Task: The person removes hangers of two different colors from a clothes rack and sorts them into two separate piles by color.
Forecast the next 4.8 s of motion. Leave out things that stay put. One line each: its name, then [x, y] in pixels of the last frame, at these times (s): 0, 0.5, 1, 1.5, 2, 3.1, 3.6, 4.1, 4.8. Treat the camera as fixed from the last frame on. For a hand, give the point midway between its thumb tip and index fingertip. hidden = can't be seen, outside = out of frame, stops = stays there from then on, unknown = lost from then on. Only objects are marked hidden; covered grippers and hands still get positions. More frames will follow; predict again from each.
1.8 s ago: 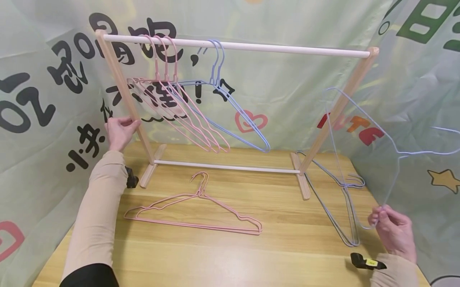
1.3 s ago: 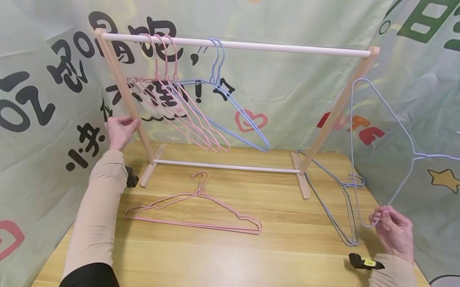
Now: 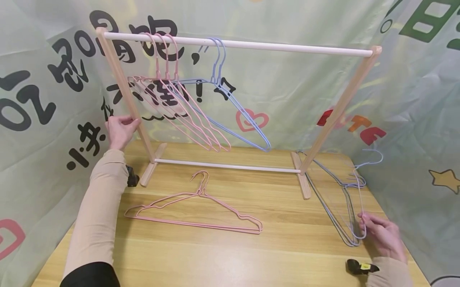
blue wire hanger: [346, 185] [339, 191] stops
blue wire hanger: [223, 103] [223, 103] [223, 103] [223, 103] [220, 106] [240, 107] [245, 107] [254, 104] [269, 101]
right hand: [366, 217] [363, 222] [352, 196] [291, 149] [257, 134] [280, 139] [284, 139] [293, 139] [304, 144]

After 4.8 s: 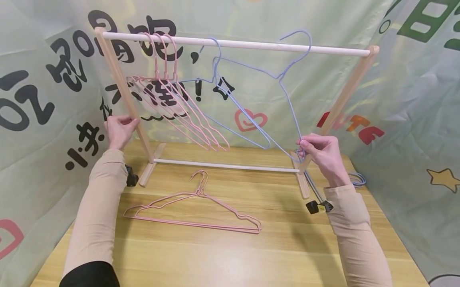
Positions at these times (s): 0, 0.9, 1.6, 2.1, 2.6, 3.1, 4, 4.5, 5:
blue wire hanger: [267, 100] [315, 139] [368, 149] [380, 159] [345, 181] [338, 191] stops
right hand: [303, 143] [341, 189] [369, 209] [377, 214] [363, 217] [362, 221] [272, 139] [255, 135] [257, 134]

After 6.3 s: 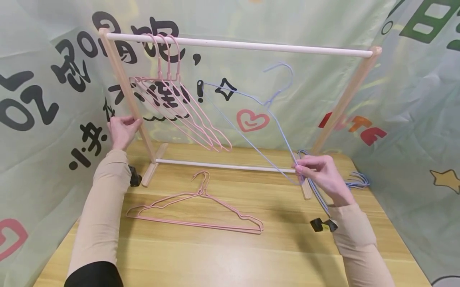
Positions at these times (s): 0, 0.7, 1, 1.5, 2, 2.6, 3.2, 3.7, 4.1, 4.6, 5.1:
blue wire hanger: [259, 124] [328, 140] [353, 141] [385, 145] [373, 161] [352, 183] [345, 189] [341, 193] stops
right hand: [297, 168] [352, 196] [366, 203] [376, 208] [375, 212] [367, 223] [363, 228] [358, 217] [282, 168] [222, 133] [210, 131]

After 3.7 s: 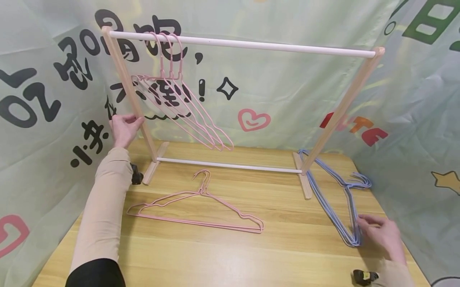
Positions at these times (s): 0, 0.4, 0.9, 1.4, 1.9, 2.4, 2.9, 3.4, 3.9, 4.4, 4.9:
pink wire hanger: [187, 101] [187, 101] [187, 101] [184, 103] [187, 102] [189, 99] [199, 106] [209, 123] [225, 148] [221, 178] [205, 205]
right hand: [359, 217] [283, 168] [223, 132] [211, 130] [216, 129] [219, 130] [229, 139] [245, 156] [261, 178] [263, 199] [248, 215]

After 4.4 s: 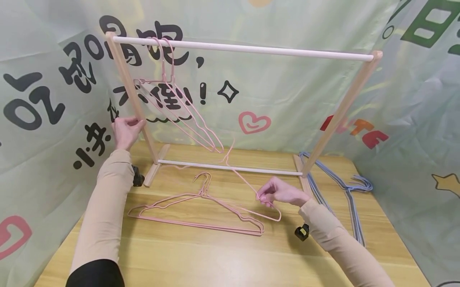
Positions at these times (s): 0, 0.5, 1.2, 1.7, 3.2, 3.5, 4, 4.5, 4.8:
pink wire hanger: [221, 180] [206, 207] [202, 212] stops
pink wire hanger: [180, 105] [180, 105] [180, 105] [180, 105] [181, 101] [186, 110] [202, 133] [208, 168] [204, 190]
right hand: [263, 201] [248, 218] [238, 203] [225, 141] [211, 130] [217, 137] [237, 161] [246, 191] [245, 205]

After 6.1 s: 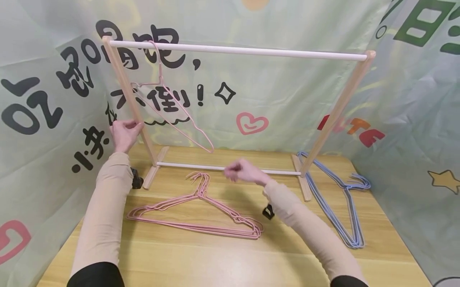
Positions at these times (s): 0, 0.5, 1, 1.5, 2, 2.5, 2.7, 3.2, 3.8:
pink wire hanger: [169, 107] [169, 107] [168, 107] [168, 108] [167, 102] [171, 100] [175, 102] [199, 128] [216, 164]
right hand: [227, 175] [198, 129] [192, 127] [193, 128] [194, 125] [200, 126] [205, 130] [235, 155] [254, 188]

